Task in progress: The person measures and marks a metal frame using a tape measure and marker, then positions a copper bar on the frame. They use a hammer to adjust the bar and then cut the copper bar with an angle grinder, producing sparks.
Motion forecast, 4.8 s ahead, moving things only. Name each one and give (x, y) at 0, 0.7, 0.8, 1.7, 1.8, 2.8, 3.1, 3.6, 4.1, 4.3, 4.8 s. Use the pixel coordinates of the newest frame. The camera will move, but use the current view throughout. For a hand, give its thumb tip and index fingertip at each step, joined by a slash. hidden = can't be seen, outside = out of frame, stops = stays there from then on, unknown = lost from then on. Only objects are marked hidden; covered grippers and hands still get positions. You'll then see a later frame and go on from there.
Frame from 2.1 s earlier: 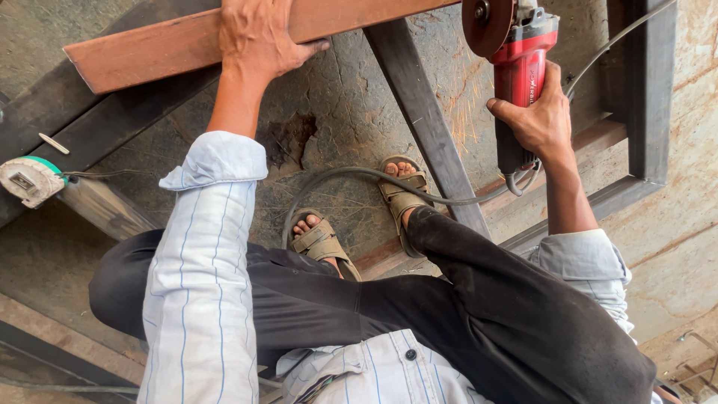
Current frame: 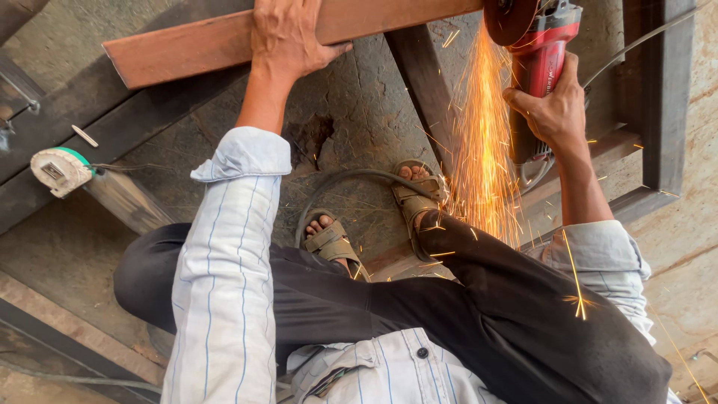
red angle grinder: (537, 67) (536, 65) (536, 65) (537, 64) (537, 64) (538, 59) (538, 54) (543, 49) stops
right hand: (511, 93)/(552, 61) (510, 91)/(553, 58) (510, 91)/(554, 57) (509, 89)/(552, 52) (509, 89)/(553, 52) (509, 84)/(553, 46) (510, 82)/(556, 43) (513, 77)/(557, 38) (512, 80)/(557, 42) (513, 79)/(558, 42) (519, 80)/(559, 42)

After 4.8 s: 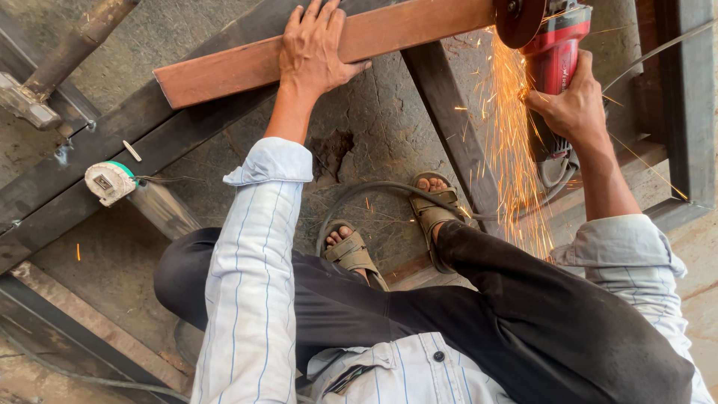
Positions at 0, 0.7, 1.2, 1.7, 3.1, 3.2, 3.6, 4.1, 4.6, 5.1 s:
red angle grinder: (552, 66) (553, 69) (549, 70) (547, 68) (552, 60) (552, 59) (552, 57) (553, 56) (553, 54) (550, 45)
right hand: (529, 95)/(567, 59) (527, 97)/(568, 62) (522, 98)/(565, 64) (523, 96)/(562, 62) (530, 90)/(570, 53) (529, 90)/(569, 52) (531, 87)/(569, 52) (530, 86)/(570, 49) (530, 84)/(571, 47) (524, 73)/(567, 39)

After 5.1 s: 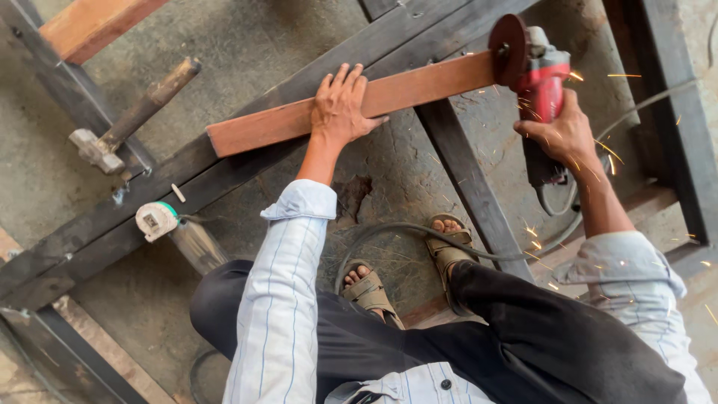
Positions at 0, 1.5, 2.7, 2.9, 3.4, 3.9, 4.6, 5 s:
red angle grinder: (541, 103) (547, 161) (538, 149) (538, 146) (539, 140) (539, 136) stops
right hand: (520, 127)/(556, 98) (526, 179)/(564, 146) (517, 170)/(555, 134) (516, 168)/(554, 132) (516, 163)/(553, 130) (517, 159)/(554, 125) (515, 151)/(551, 119) (516, 151)/(551, 120)

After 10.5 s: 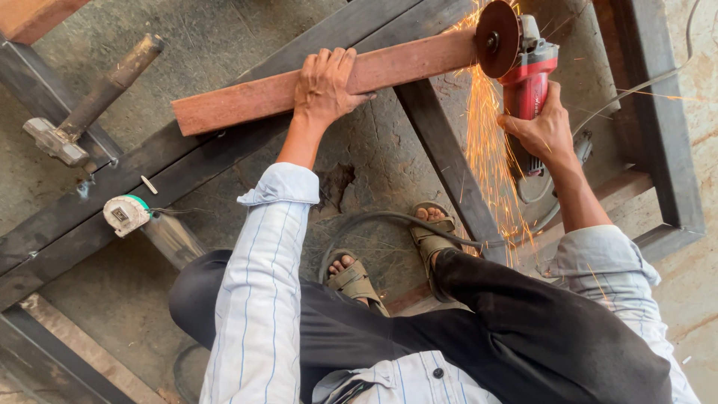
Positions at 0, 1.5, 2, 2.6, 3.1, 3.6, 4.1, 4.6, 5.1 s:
copper-colored rectangular bar: (329, 81) (328, 81) (330, 81) (330, 79) (325, 80) (330, 98) (324, 93) stops
red angle grinder: (525, 97) (529, 85) (523, 100) (526, 85) (536, 104) (550, 150) (532, 139) (529, 132) (534, 121)
left hand: (372, 99)/(350, 49) (373, 98)/(352, 48) (370, 99)/(352, 50) (372, 98)/(352, 48) (366, 96)/(346, 52) (349, 87)/(365, 66) (346, 90)/(360, 70) (348, 91)/(361, 71) (351, 89)/(364, 66)
right hand: (503, 119)/(539, 88) (505, 111)/(542, 79) (501, 123)/(538, 92) (505, 105)/(541, 77) (511, 125)/(546, 97) (525, 171)/(563, 140) (509, 161)/(548, 125) (506, 154)/(545, 119) (510, 141)/(547, 108)

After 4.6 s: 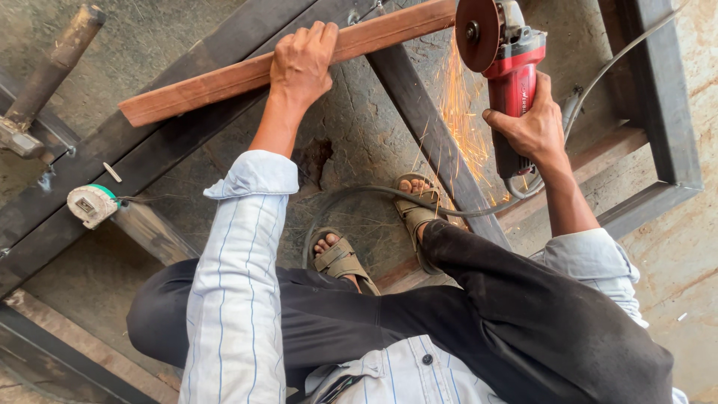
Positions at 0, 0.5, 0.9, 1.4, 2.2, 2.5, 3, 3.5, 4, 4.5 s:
copper-colored rectangular bar: (292, 62) (292, 61) (292, 60) (293, 60) (294, 55) (295, 52) stops
red angle grinder: (512, 90) (517, 77) (518, 68) (519, 75) (523, 57) (522, 64) (519, 72) (518, 63) (518, 56) (521, 44)
left hand: (317, 58)/(328, 33) (320, 56)/(331, 28) (323, 55)/(333, 29) (327, 57)/(335, 27) (338, 56)/(337, 26) (342, 54)/(338, 21) (339, 53)/(337, 23) (339, 52)/(337, 21) (336, 45)/(338, 20) (336, 42)/(339, 18)
right hand: (487, 115)/(528, 74) (492, 101)/(530, 62) (493, 93)/(531, 56) (495, 102)/(534, 68) (499, 84)/(533, 51) (502, 92)/(534, 59) (492, 96)/(532, 61) (491, 91)/(531, 52) (491, 83)/(534, 44) (494, 76)/(537, 34)

